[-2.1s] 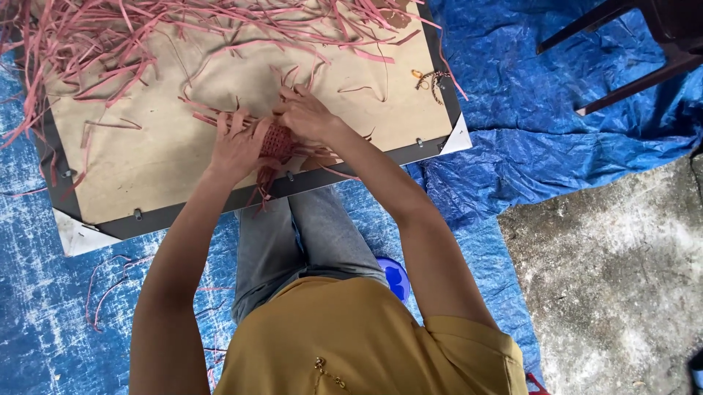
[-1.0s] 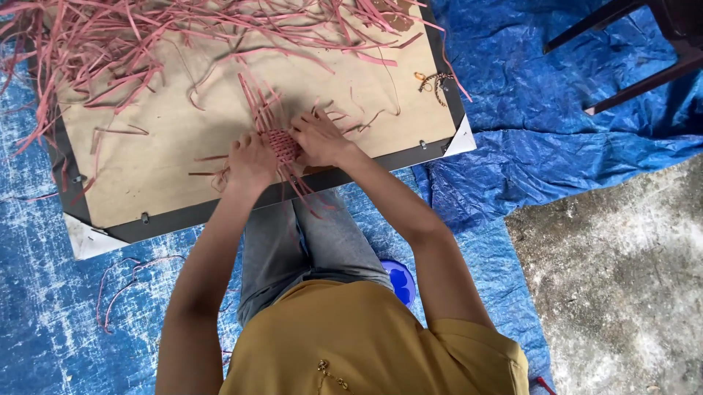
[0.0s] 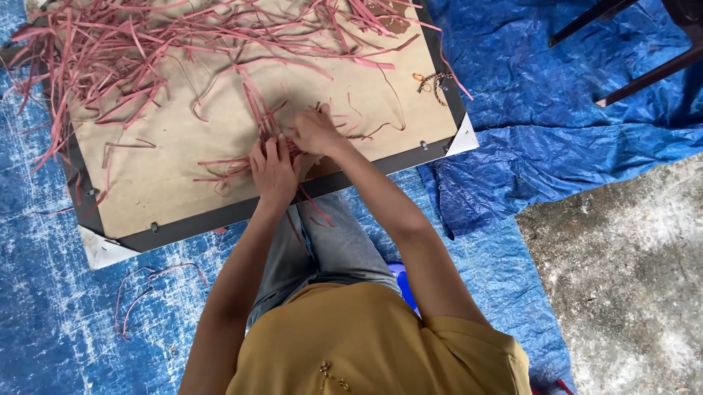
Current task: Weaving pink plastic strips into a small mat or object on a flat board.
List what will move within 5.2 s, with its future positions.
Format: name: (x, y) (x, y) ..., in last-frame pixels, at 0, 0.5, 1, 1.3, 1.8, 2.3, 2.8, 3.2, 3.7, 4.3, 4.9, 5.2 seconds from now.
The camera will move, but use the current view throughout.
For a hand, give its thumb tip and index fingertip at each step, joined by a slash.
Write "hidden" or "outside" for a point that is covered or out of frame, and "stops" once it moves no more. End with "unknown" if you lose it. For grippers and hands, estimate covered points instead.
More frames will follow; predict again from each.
right hand: (297, 138)/(298, 136) (276, 109)/(272, 98) (249, 106)/(256, 116) (253, 126)/(239, 121) (250, 111)/(239, 101) (296, 123)/(293, 121) (291, 124)/(284, 114) (284, 128)/(282, 122) (287, 126)/(284, 120) (285, 123)/(279, 120) (276, 126)/(276, 119) (274, 130)/(275, 127)

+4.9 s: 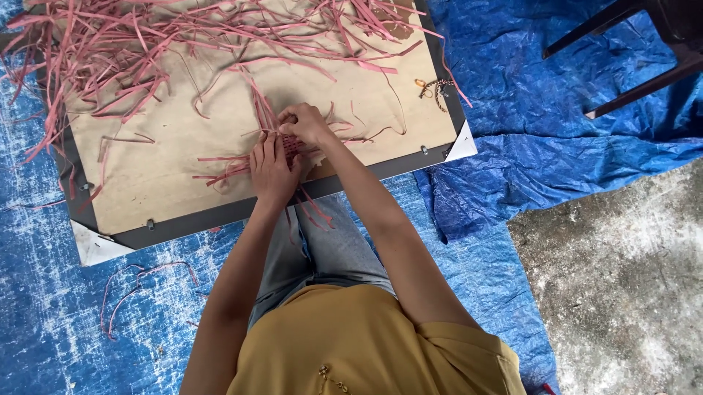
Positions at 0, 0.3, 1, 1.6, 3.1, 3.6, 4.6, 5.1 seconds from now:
right hand: (280, 125)/(280, 119) (277, 129)/(278, 127) (279, 126)/(283, 127) (277, 130)/(274, 123) (273, 124)/(279, 123) (281, 131)/(275, 129) (265, 139)/(275, 127) (270, 132)/(283, 139)

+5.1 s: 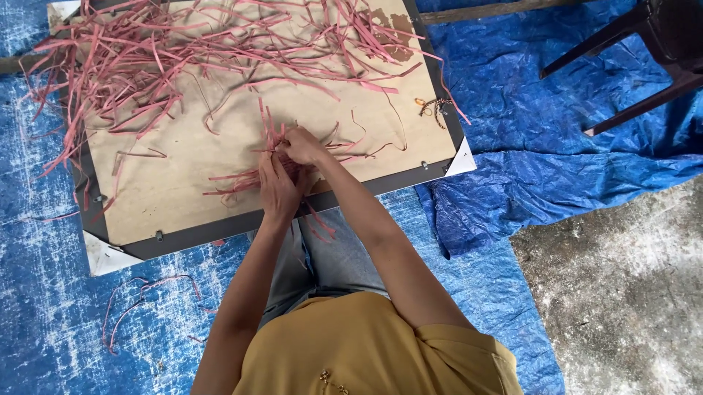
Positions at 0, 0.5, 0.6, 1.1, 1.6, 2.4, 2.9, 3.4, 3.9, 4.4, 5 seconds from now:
left hand: (305, 168)/(274, 153) (305, 169)/(279, 156) (305, 169)/(279, 156) (307, 169)/(276, 158) (305, 172)/(274, 158) (307, 171)/(272, 151) (305, 172)/(272, 149) (304, 172)/(274, 150) (309, 169)/(275, 156) (307, 169)/(278, 159) (265, 164)/(253, 153)
right hand: (277, 147)/(289, 153) (278, 147)/(285, 147) (280, 146)/(287, 149) (277, 152)/(284, 152) (281, 150)/(287, 152) (274, 155)/(285, 151) (277, 147)/(279, 145) (282, 149)/(281, 147) (282, 153)/(280, 158) (290, 162)/(278, 157) (289, 180)/(275, 151)

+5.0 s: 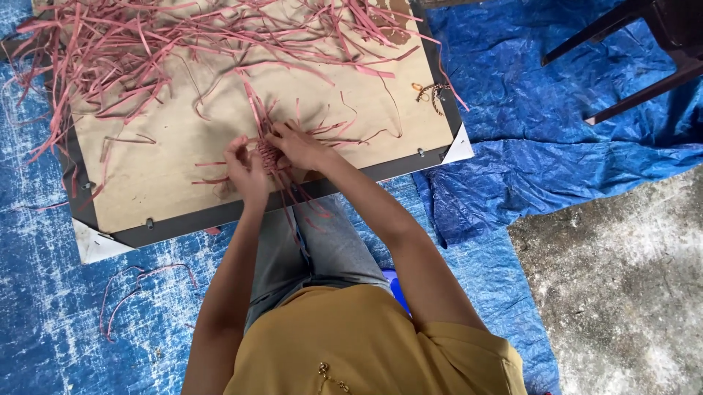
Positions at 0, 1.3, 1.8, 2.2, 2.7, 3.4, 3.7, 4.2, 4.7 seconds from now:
right hand: (279, 168)/(264, 137) (277, 168)/(270, 146) (279, 168)/(271, 148) (280, 169)/(268, 147) (280, 169)/(273, 152) (279, 167)/(267, 149) (279, 167)/(261, 146) (284, 166)/(263, 145) (282, 167)/(257, 139)

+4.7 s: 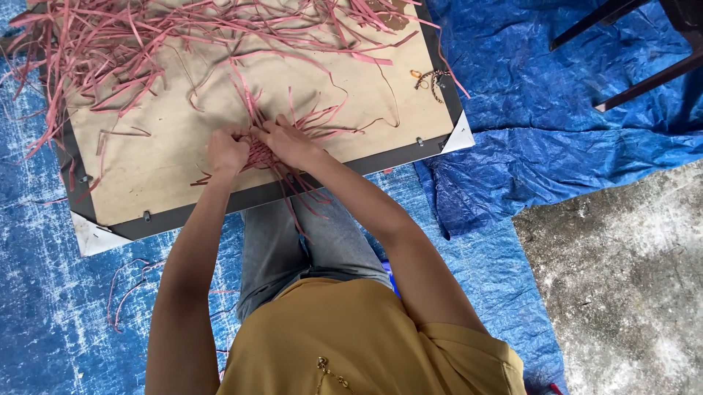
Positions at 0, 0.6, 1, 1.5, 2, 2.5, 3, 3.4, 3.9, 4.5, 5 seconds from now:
small woven pink mat: (259, 153) (260, 154) (262, 152) (262, 151) (263, 152) (263, 152) (262, 152) (261, 149) (262, 128) stops
left hand: (245, 139)/(248, 135) (240, 142)/(249, 141) (242, 135)/(243, 136) (240, 137)/(243, 142) (246, 141)/(249, 144) (256, 160)/(254, 148) (249, 165)/(249, 148) (257, 171)/(248, 166) (254, 137)/(251, 132) (245, 122)/(241, 113) (242, 105)/(246, 114)
right hand: (280, 158)/(253, 131) (279, 160)/(260, 140) (276, 161)/(263, 142) (279, 160)/(259, 135) (282, 158)/(254, 129) (279, 160)/(259, 140) (279, 153)/(256, 131) (276, 156)/(258, 130) (273, 134)/(266, 115) (288, 121)/(279, 113) (283, 121)/(268, 106)

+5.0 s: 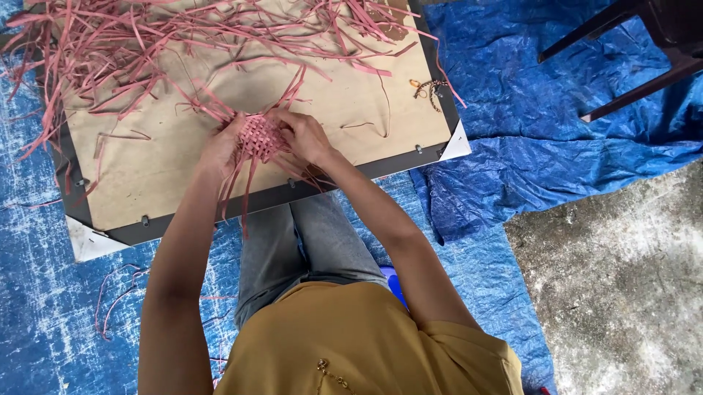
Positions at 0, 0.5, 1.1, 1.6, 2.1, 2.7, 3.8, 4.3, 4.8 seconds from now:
left hand: (241, 112)/(244, 121) (253, 119)/(250, 119) (256, 108)/(250, 114) (259, 109)/(250, 119) (264, 109)/(257, 116) (267, 112)/(259, 118) (257, 110)/(249, 115) (266, 109)/(256, 116) (270, 108)/(262, 114)
right hand: (282, 128)/(267, 114) (281, 147)/(267, 128) (280, 125)/(284, 117) (278, 125)/(282, 117) (269, 115)/(276, 119) (274, 122)/(279, 122) (278, 118)/(277, 119) (276, 119)/(266, 111) (281, 122)/(269, 116)

